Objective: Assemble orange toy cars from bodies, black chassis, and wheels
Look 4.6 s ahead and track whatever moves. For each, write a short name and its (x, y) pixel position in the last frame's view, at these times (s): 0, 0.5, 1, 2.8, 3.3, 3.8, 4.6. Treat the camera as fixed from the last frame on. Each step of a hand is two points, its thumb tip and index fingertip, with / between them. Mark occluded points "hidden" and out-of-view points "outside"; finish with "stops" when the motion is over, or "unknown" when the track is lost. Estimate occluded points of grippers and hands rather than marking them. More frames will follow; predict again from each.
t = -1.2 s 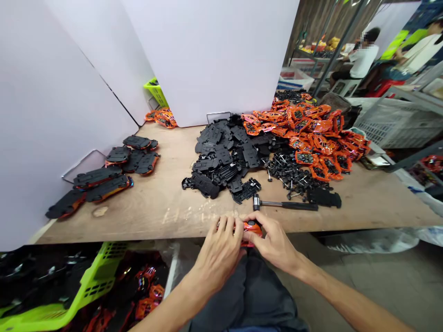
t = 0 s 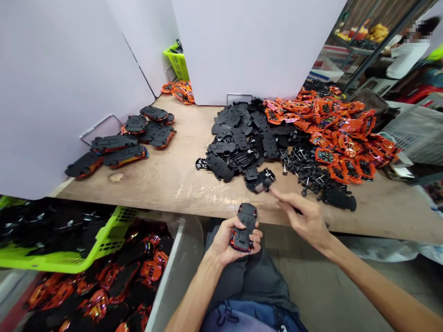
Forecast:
small hammer with black handle: (291, 205) (299, 211) (300, 203) stops
assembled orange toy car: (243, 227) (246, 229) (249, 213) (165, 164) (173, 105) stops
black car chassis: (219, 167) (219, 167) (219, 167) (219, 167) (218, 167) (210, 166) (236, 201)
left hand: (242, 228)/(253, 224) (248, 227)/(254, 227) (254, 220)/(250, 203) (177, 151)/(174, 161) (229, 181)/(220, 150) (196, 156)/(220, 158) (231, 195)/(225, 189)
right hand: (280, 209)/(265, 200) (289, 207)/(276, 198) (260, 221)/(263, 210) (294, 196)/(290, 188) (280, 163)/(273, 157) (291, 165)/(288, 166) (232, 211)/(235, 185)

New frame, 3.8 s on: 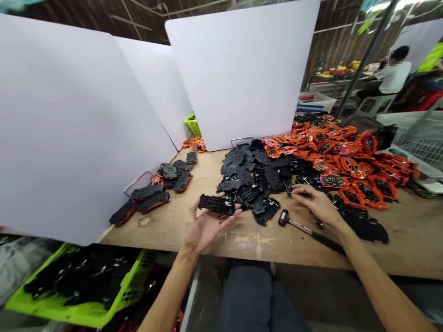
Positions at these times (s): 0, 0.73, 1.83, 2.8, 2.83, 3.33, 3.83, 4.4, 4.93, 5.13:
black car chassis: (217, 205) (244, 236) (249, 238) (243, 249) (243, 248) (242, 249) (242, 247) (263, 236) (270, 236) (271, 237)
orange car body: hidden hidden (301, 199) (245, 241) (244, 240) (244, 242) (242, 239) (264, 242) (272, 241) (272, 242)
axle with black wheels: (291, 190) hidden (262, 238) hidden hidden hidden hidden hidden hidden hidden
left hand: (203, 198)/(225, 196) (239, 230)/(234, 225) (242, 231)/(237, 227) (240, 233)/(242, 236) (240, 234)/(241, 237) (241, 236)/(240, 240) (242, 233)/(238, 239) (263, 248)/(262, 240) (274, 254)/(268, 247) (271, 247)/(268, 246)
right hand: (291, 194)/(290, 195) (241, 248)/(239, 220) (289, 183)/(289, 188) (250, 252)/(243, 236) (250, 252)/(242, 236) (247, 256)/(243, 237) (244, 258)/(242, 232) (273, 245)/(271, 236) (270, 243)/(270, 237) (270, 242)/(273, 236)

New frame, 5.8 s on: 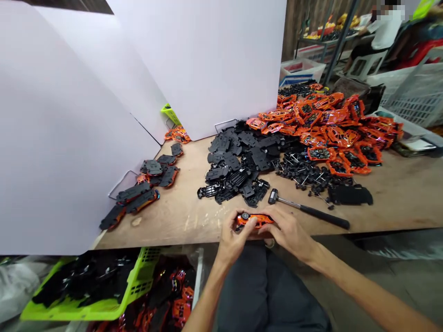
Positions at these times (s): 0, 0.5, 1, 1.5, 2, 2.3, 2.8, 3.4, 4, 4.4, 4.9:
small hammer with black handle: (307, 209) (307, 209) (303, 206) (292, 212) (295, 211) (296, 220) (306, 208) stops
black car chassis: (253, 216) (256, 222) (257, 248) (253, 249) (252, 247) (253, 247) (247, 239) (257, 234) (257, 243) (243, 254) (221, 241)
orange car body: (253, 221) (255, 228) (247, 247) (250, 257) (249, 256) (249, 256) (251, 233) (256, 227) (261, 237) (250, 253) (220, 242)
left hand: (254, 222)/(250, 219) (251, 226)/(255, 223) (262, 261)/(266, 253) (251, 254)/(261, 245) (249, 252)/(260, 244) (249, 251)/(259, 243) (249, 244)/(249, 230) (260, 234)/(261, 222) (257, 242)/(258, 227) (245, 236)/(256, 242) (219, 218)/(230, 237)
right hand: (264, 225)/(256, 219) (262, 226)/(262, 220) (282, 208)/(285, 203) (278, 223)/(259, 216) (278, 222)/(261, 214) (278, 225)/(259, 217) (272, 234)/(271, 214) (272, 227)/(264, 220) (263, 241)/(260, 233) (279, 211)/(273, 199) (287, 210)/(282, 204)

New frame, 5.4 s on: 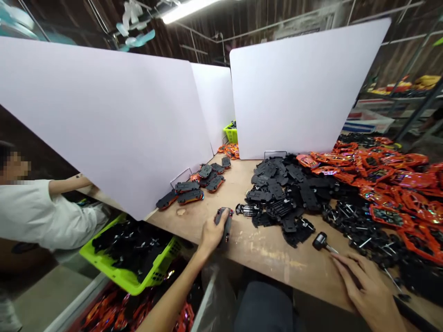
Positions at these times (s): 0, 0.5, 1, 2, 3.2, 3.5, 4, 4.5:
black car chassis: (223, 224) (211, 178) (203, 188) stops
orange car body: (228, 219) (212, 180) (201, 192) stops
black car chassis: hidden hidden (282, 214) (299, 257) (306, 260) (307, 261) (293, 260) (293, 261)
orange car body: hidden hidden hidden hidden (390, 212) (390, 212) (397, 198) (393, 196)
axle with black wheels: hidden hidden hidden (315, 261) (321, 266) (326, 268) (309, 265) (309, 266)
axle with black wheels: hidden hidden hidden (354, 212) (297, 254) (295, 255) (283, 255) (282, 257)
left hand: (229, 213)/(228, 223) (225, 179)/(223, 172) (278, 212)/(272, 213) (287, 245)/(279, 241) (298, 252)/(288, 256) (306, 254)/(287, 253) (292, 254)/(276, 252) (292, 253)/(275, 252)
right hand: (342, 270)/(333, 258) (307, 229)/(302, 216) (289, 218)/(285, 216) (354, 213)/(352, 211) (294, 275)/(294, 241) (317, 255)/(313, 226) (393, 212)/(378, 182) (385, 207)/(388, 182)

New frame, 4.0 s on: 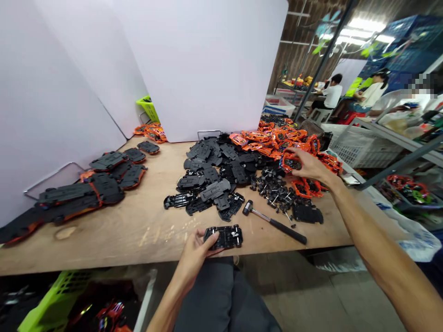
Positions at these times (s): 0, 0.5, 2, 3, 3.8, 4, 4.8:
black car chassis: (224, 237) (223, 239) (206, 254) (235, 234) (230, 236) (226, 228) (237, 242)
orange car body: (291, 163) (288, 162) (199, 244) (234, 237) (235, 227) (227, 233) (238, 250)
left hand: (221, 233)/(209, 236) (220, 232)/(208, 236) (202, 239)/(193, 243) (231, 245)/(231, 241) (236, 236)/(228, 228) (231, 239)/(225, 229) (237, 273)/(234, 249)
right hand: (289, 174)/(281, 153) (285, 171)/(286, 153) (216, 258)/(205, 238) (240, 238)/(238, 233) (237, 242)/(244, 219) (237, 238)/(231, 230) (232, 250)/(230, 241)

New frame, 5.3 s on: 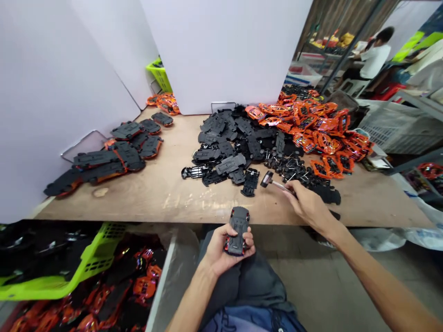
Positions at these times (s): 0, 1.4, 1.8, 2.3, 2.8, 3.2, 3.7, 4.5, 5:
small hammer with black handle: (298, 196) (292, 208) (296, 202) stops
black car chassis: (237, 231) (233, 229) (233, 219) (236, 219) (239, 227) (235, 233) (212, 228) (103, 140) (103, 140)
orange car body: (235, 237) (232, 236) (238, 213) (235, 215) (239, 221) (243, 227) (220, 223) (104, 146) (104, 146)
black car chassis: (196, 172) (196, 172) (196, 172) (196, 172) (196, 172) (196, 172) (196, 172) (196, 172) (195, 150)
left hand: (238, 234)/(248, 228) (234, 232)/(242, 227) (240, 224)/(235, 211) (244, 220)/(243, 209) (247, 233)/(244, 216) (250, 233)/(248, 232) (213, 210)/(220, 226) (184, 157)/(185, 146) (201, 155)/(197, 148)
right hand: (282, 195)/(279, 190) (277, 208)/(265, 197) (259, 219)/(261, 200) (253, 215)/(249, 207) (253, 224)/(250, 211) (255, 211)/(252, 193) (278, 195)/(276, 189) (259, 176)/(252, 170) (308, 171)/(304, 170)

